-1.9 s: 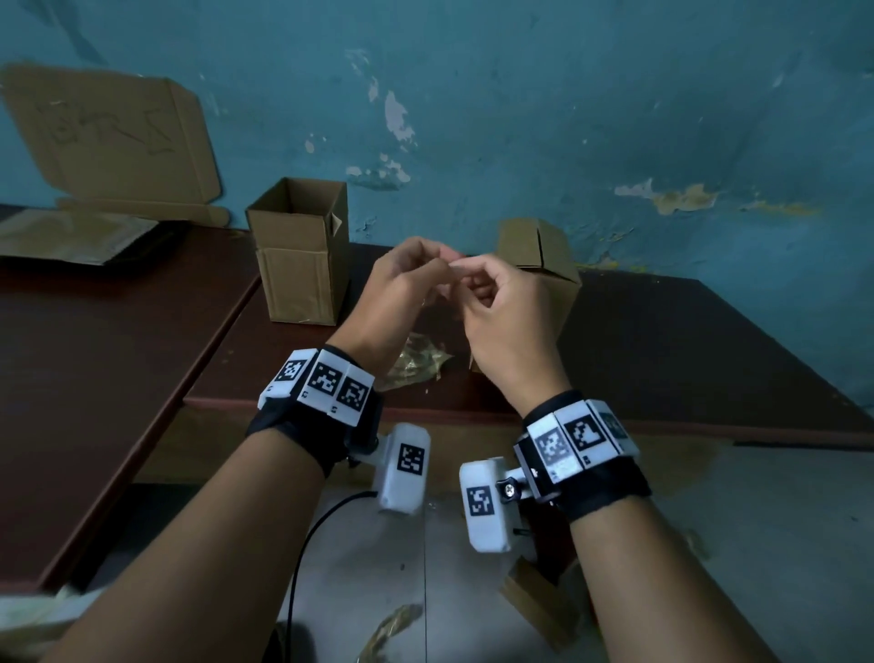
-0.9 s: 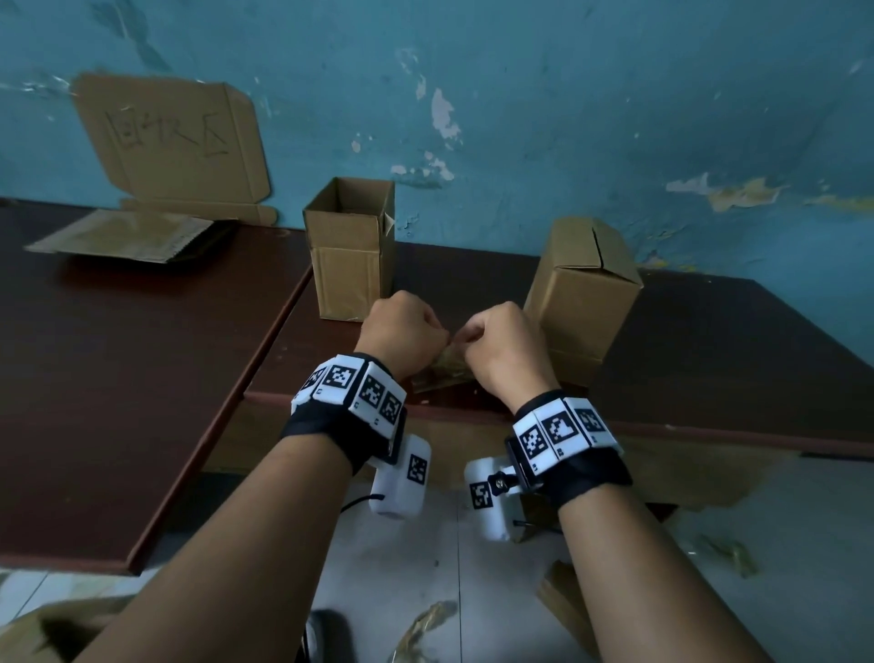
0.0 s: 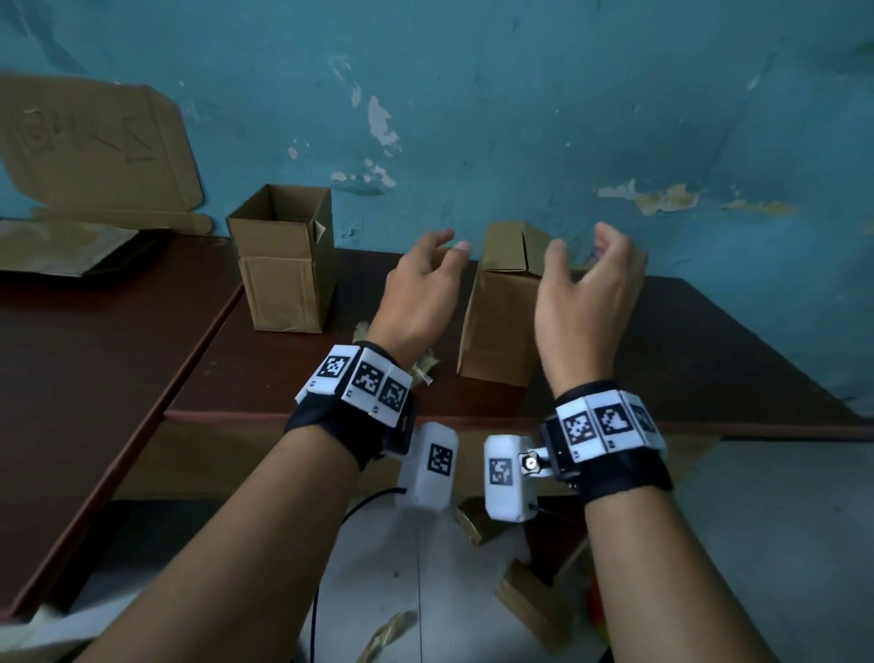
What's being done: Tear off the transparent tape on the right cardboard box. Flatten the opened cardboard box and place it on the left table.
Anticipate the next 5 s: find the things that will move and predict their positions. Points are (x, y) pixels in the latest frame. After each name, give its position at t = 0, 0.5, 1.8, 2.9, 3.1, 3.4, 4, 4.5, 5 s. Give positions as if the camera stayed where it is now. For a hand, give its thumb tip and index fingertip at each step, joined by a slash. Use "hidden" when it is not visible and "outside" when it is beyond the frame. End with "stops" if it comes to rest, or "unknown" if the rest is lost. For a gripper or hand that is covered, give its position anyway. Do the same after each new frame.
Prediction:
small cardboard box with folded flaps: (508, 303) (543, 252) (508, 294) (524, 296) (518, 299) (529, 294) (545, 287) (522, 259) (546, 257)
left hand: (464, 238)/(455, 230) (523, 262)/(478, 231) (494, 314)/(452, 272) (490, 297)/(469, 271) (480, 315)/(462, 273) (486, 344)/(480, 265) (497, 344)/(491, 248) (472, 255)/(479, 235) (497, 255)/(477, 217)
right hand: (556, 240)/(583, 228) (546, 251)/(574, 263) (531, 295)/(523, 303) (522, 293)/(601, 239) (521, 294)/(583, 220) (535, 270)/(567, 256) (592, 232)/(583, 253) (534, 246)/(546, 209) (604, 217)/(533, 230)

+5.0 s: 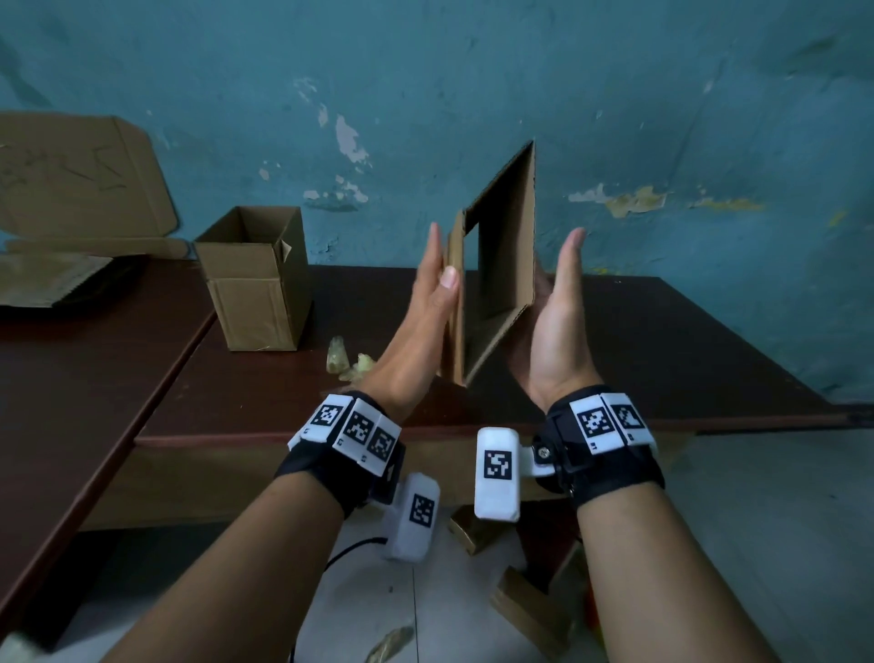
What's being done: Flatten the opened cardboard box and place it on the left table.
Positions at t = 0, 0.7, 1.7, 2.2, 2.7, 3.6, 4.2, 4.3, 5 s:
small cardboard box with folded flaps: (492, 267) (440, 258) (7, 164) outside (26, 261) (69, 275) (47, 259) (40, 255) (19, 275)
left hand: (453, 265)/(438, 229) (416, 271)/(437, 252) outside outside outside outside/(0, 298) outside outside (102, 258)/(109, 272)
right hand: (556, 224)/(496, 238) (428, 252)/(443, 201) outside/(20, 127) outside outside/(29, 258) (31, 320)/(71, 295) outside/(52, 245) (5, 257)/(52, 239) (100, 237)/(140, 217)

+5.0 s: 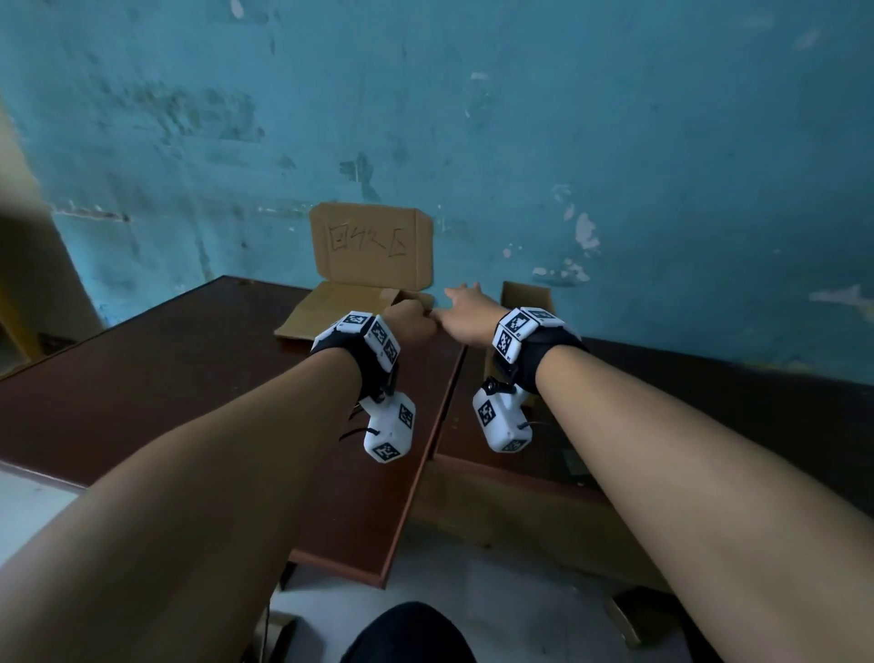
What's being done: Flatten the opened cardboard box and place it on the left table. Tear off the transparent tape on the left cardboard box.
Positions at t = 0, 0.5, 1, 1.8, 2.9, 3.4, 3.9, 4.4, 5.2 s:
open-topped taped cardboard box: (526, 301) (526, 301) (523, 332) (677, 333) (663, 354) (679, 340) (696, 330) (694, 352) (702, 396)
left hand: (424, 319)/(417, 326) (506, 354)/(454, 326) (553, 343)/(486, 330) (695, 320)/(617, 332) (607, 331)/(623, 341) (617, 343)/(624, 354) (650, 342)/(635, 346) (651, 354)/(668, 359) (691, 394)/(692, 366)
right hand: (436, 308)/(449, 292) (544, 315)/(560, 293) (553, 303)/(547, 310) (746, 332)/(741, 312) (723, 379)/(734, 350) (736, 369)/(747, 337) (714, 370)/(732, 345) (707, 379)/(721, 348) (716, 399)/(725, 369)

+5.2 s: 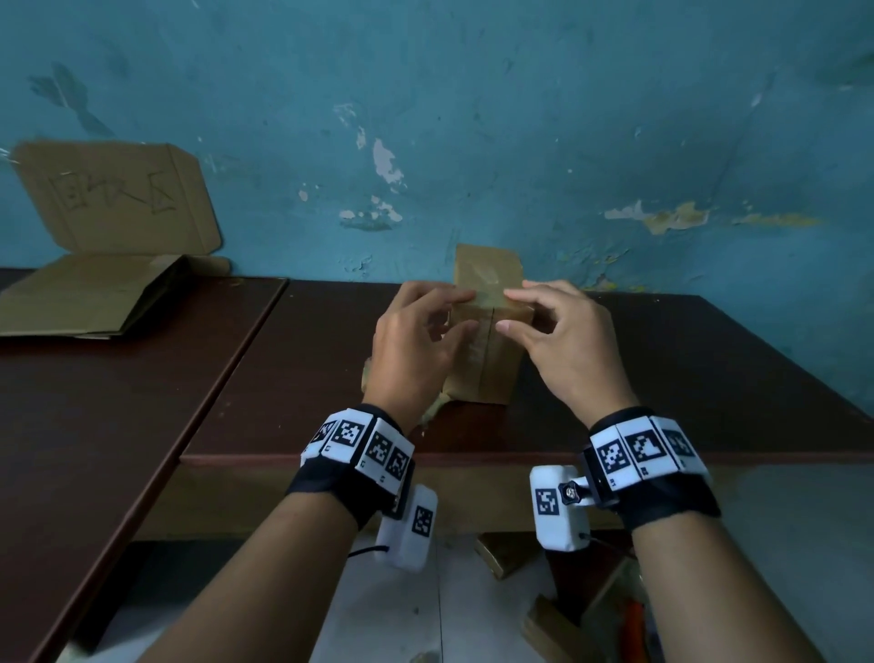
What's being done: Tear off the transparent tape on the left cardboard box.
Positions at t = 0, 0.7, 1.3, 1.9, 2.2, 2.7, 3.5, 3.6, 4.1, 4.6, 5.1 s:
open-topped taped cardboard box: (483, 324) (485, 324) (489, 302) (486, 282) (484, 280) (481, 278) (484, 280) (483, 280) (479, 279) (480, 277) (464, 275)
left hand: (473, 323)/(470, 292) (484, 319)/(477, 299) (474, 312)/(460, 288) (475, 334)/(472, 303) (470, 332)/(479, 312) (465, 324)/(466, 327) (488, 321)/(457, 294) (486, 326)/(458, 297) (444, 341)/(436, 301) (456, 322)/(440, 305) (465, 325)/(429, 299)
right hand: (498, 325)/(506, 290) (504, 321)/(511, 300) (519, 314)/(517, 309) (510, 332)/(506, 336) (505, 331)/(503, 337) (484, 345)/(492, 305) (494, 343)/(504, 345) (491, 343)/(497, 344) (488, 331)/(485, 330) (481, 338)/(486, 303) (485, 327)/(498, 287)

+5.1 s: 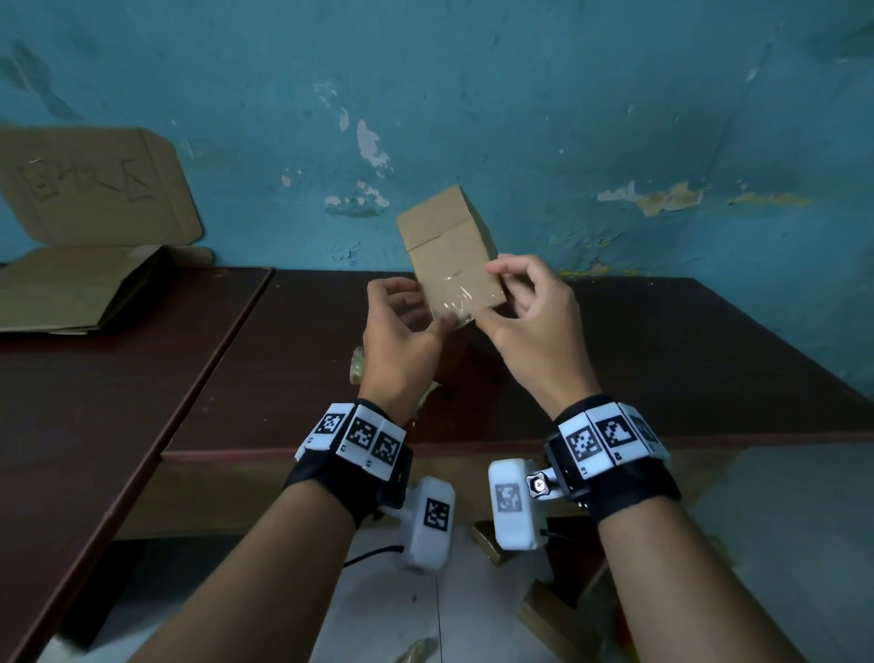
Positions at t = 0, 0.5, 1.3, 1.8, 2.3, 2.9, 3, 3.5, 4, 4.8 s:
open-topped taped cardboard box: (452, 260) (471, 257) (458, 258) (467, 260) (471, 258) (477, 250) (479, 247) (480, 249) (475, 254) (471, 256)
left hand: (454, 312)/(416, 286) (455, 308)/(427, 284) (452, 300)/(429, 277) (463, 320)/(433, 273) (464, 332)/(437, 266) (469, 331)/(435, 260) (472, 328)/(435, 259) (474, 329)/(437, 257) (490, 333)/(444, 275) (467, 300)/(434, 278)
right hand: (475, 313)/(488, 272) (481, 316)/(509, 274) (476, 309)/(496, 287) (483, 308)/(496, 298) (483, 312)/(497, 302) (488, 310)/(501, 293) (475, 314)/(502, 293) (480, 322)/(506, 295) (501, 315)/(518, 289) (515, 302)/(512, 289)

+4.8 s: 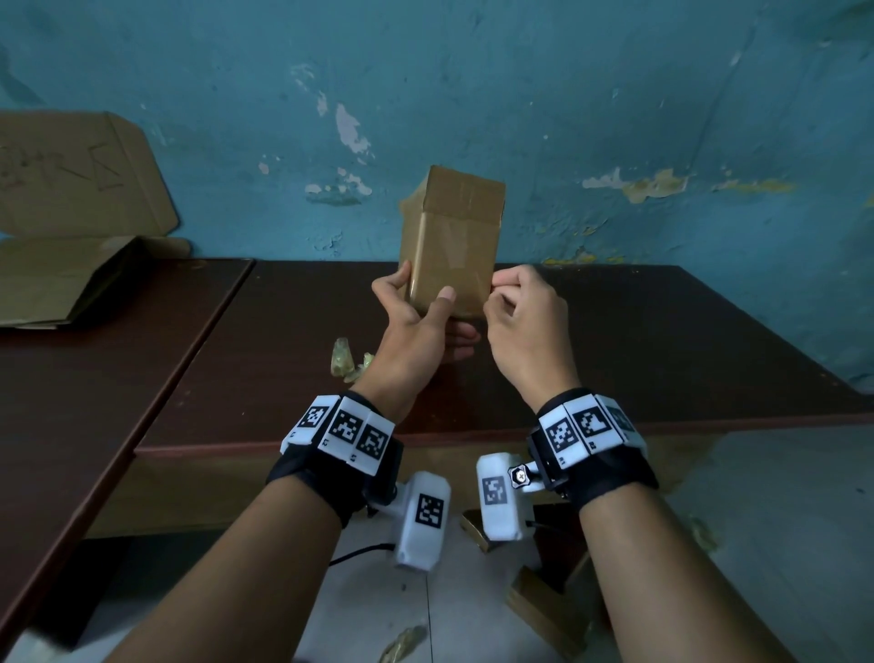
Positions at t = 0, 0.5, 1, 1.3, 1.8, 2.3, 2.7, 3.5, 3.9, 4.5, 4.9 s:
open-topped taped cardboard box: (452, 243) (456, 244) (457, 245) (456, 241) (451, 245) (445, 246) (432, 244) (430, 243) (435, 245) (439, 247) (448, 243)
left hand: (448, 289)/(415, 267) (446, 294)/(419, 269) (441, 292)/(417, 268) (438, 288)/(417, 267) (435, 288)/(418, 273) (428, 287)/(414, 277) (419, 287)/(406, 279) (438, 285)/(405, 275) (469, 302)/(412, 278) (456, 317)/(412, 272) (453, 313)/(422, 267)
right hand: (497, 290)/(494, 277) (466, 288)/(486, 292) (485, 290)/(492, 300) (488, 281)/(494, 301) (484, 282)/(490, 293) (487, 291)/(493, 298) (477, 296)/(483, 299) (484, 297)/(484, 296) (476, 293)/(494, 280) (478, 293)/(504, 267) (466, 275)/(477, 247)

